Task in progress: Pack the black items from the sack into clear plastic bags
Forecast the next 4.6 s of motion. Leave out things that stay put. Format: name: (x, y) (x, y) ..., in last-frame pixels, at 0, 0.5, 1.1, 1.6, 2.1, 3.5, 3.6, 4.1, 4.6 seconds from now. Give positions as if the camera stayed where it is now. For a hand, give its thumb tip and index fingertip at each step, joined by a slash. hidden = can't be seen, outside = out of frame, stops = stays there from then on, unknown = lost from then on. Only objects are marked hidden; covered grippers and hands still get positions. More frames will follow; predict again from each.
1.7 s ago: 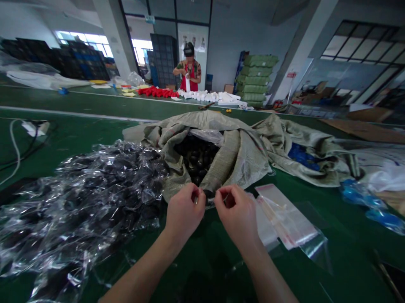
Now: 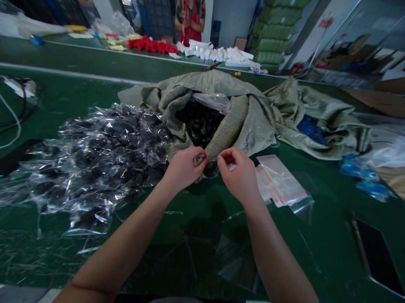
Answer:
clear bag with black round item: (211, 168) (194, 159) (196, 157) (199, 165) (204, 168) (201, 174) (205, 169) (207, 171) (204, 169)
left hand: (206, 159)/(204, 159) (188, 144)/(187, 148) (191, 147)/(191, 150) (193, 152)/(191, 156) (196, 151)/(193, 152) (194, 158)/(203, 164) (194, 158)/(202, 164) (196, 159)/(202, 164) (197, 159)/(205, 161)
right hand: (220, 157)/(220, 160) (202, 170)/(202, 169) (200, 169)/(200, 171) (210, 166)/(208, 169) (216, 163)/(216, 166) (215, 165)/(215, 169) (216, 164)/(217, 168) (219, 161)/(220, 165) (221, 161)/(222, 164)

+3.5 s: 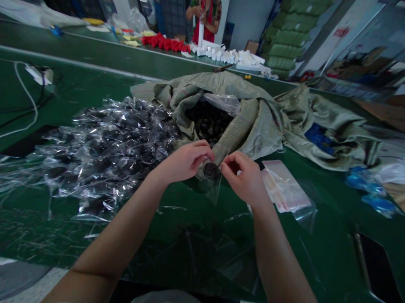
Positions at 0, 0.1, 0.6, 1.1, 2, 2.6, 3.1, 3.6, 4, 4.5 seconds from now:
clear bag with black round item: (211, 172) (215, 168) (217, 170) (214, 168) (222, 170) (216, 157) (210, 157) (205, 173) (195, 182) (194, 182)
left hand: (205, 156)/(213, 163) (205, 156)/(211, 162) (207, 157)/(212, 163) (208, 158)/(214, 160) (218, 159)/(221, 160) (214, 147)/(216, 147) (199, 144)/(202, 145) (194, 161)/(193, 164) (183, 179)/(184, 183) (185, 167)/(184, 171)
right hand: (225, 165)/(225, 169) (226, 164)/(226, 168) (229, 162)/(230, 165) (231, 161)/(232, 165) (235, 161)/(236, 165) (241, 157)/(240, 159) (238, 158)/(236, 162) (223, 160)/(225, 161) (204, 173)/(206, 173) (204, 174)/(207, 174)

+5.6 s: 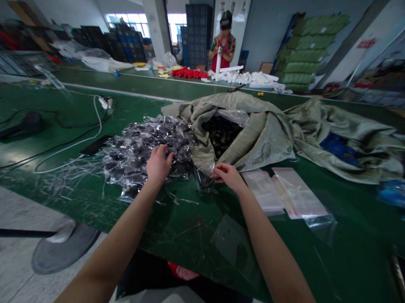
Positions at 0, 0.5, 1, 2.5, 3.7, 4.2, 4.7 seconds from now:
left hand: (174, 154)/(170, 149) (176, 164)/(175, 163) (192, 280)/(175, 280) (205, 175)/(203, 173) (201, 171)/(202, 171) (204, 172)/(204, 169) (188, 158)/(189, 160)
right hand: (214, 170)/(214, 171) (214, 170)/(214, 171) (214, 170)/(215, 171) (209, 173)/(203, 174) (207, 175)/(204, 178) (208, 174)/(204, 175) (211, 168)/(209, 171)

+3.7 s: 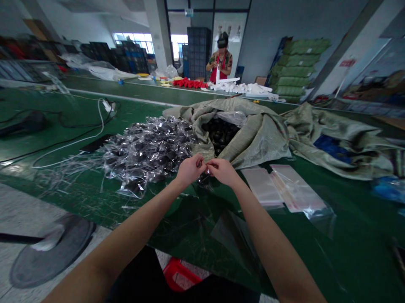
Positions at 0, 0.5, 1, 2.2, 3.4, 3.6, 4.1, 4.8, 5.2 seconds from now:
clear bag with black round item: (204, 178) (203, 178) (204, 174) (202, 176) (199, 172) (199, 173) (201, 173) (200, 174) (196, 175)
left hand: (202, 164)/(202, 164) (205, 164)/(204, 163) (189, 151)/(189, 153) (194, 169)/(193, 171) (194, 170)/(193, 169) (193, 170)/(193, 169) (192, 170)/(193, 168) (193, 170)/(193, 170) (189, 169)/(189, 169)
right hand: (207, 167)/(204, 170) (208, 166)/(204, 168) (211, 162)/(209, 164) (207, 169)/(208, 166) (209, 166)/(209, 163) (208, 168)/(206, 165) (211, 171)/(210, 169) (209, 172)/(209, 168) (205, 170)/(206, 168)

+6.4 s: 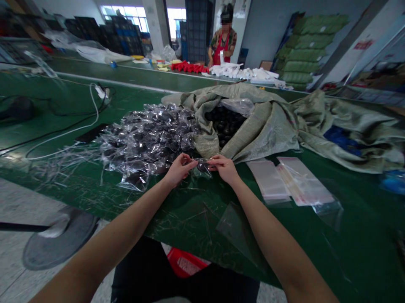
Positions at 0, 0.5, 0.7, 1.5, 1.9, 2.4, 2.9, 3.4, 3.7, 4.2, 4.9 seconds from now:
clear bag with black round item: (202, 167) (202, 164) (203, 165) (200, 161) (201, 162) (203, 161) (205, 162) (205, 161) (203, 161) (153, 120) hidden
left hand: (198, 162)/(192, 162) (197, 160)/(194, 165) (197, 161)/(197, 166) (196, 160)/(194, 164) (195, 159)/(194, 163) (196, 161)/(195, 165) (198, 163)/(196, 166) (199, 162)/(196, 166) (197, 159)/(196, 162) (161, 120)/(155, 123) (151, 174)/(155, 168)
right hand: (210, 162)/(207, 163) (213, 160)/(209, 162) (213, 160)/(209, 161) (208, 160)/(210, 162) (211, 160)/(212, 162) (212, 159)/(214, 159) (216, 155)/(213, 160) (213, 158)/(216, 154) (210, 159)/(211, 157) (202, 154)/(203, 154) (170, 180)/(169, 180)

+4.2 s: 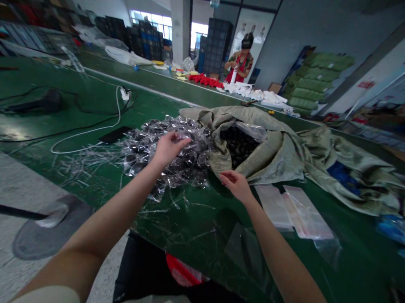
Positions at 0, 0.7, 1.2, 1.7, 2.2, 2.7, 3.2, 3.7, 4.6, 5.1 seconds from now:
empty clear plastic bag: (246, 252) (246, 252) (233, 267) (236, 261) (206, 248) (146, 201) (105, 159) hidden hidden hidden
left hand: (189, 141)/(182, 142) (169, 187)/(173, 181) (205, 237)/(206, 220) (226, 252)/(230, 246) (193, 227)/(201, 226) (133, 205)/(134, 208) (118, 159)/(117, 156) (82, 168)/(108, 161) unknown
right hand: (220, 177)/(219, 176) (185, 195)/(183, 194) (215, 182)/(206, 187) (278, 173)/(265, 179) (223, 223)/(233, 214) (131, 215)/(137, 201) (123, 208)/(133, 190) (112, 205)/(118, 186) (95, 178)/(97, 160) (90, 179)/(79, 168)

